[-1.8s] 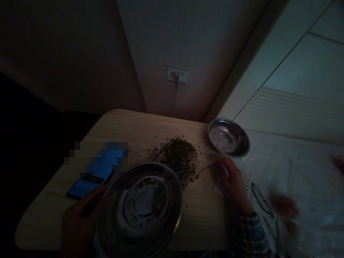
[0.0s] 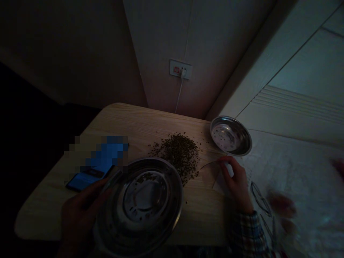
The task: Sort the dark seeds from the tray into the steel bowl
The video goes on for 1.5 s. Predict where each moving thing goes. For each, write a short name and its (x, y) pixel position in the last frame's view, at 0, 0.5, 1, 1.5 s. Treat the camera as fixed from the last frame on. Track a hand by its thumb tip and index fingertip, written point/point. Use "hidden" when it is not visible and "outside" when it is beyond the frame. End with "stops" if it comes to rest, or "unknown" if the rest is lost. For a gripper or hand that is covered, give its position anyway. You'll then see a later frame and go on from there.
right hand: (222, 165)/(219, 161) (222, 165)/(217, 160) (216, 167)/(210, 168) (217, 167)/(211, 170)

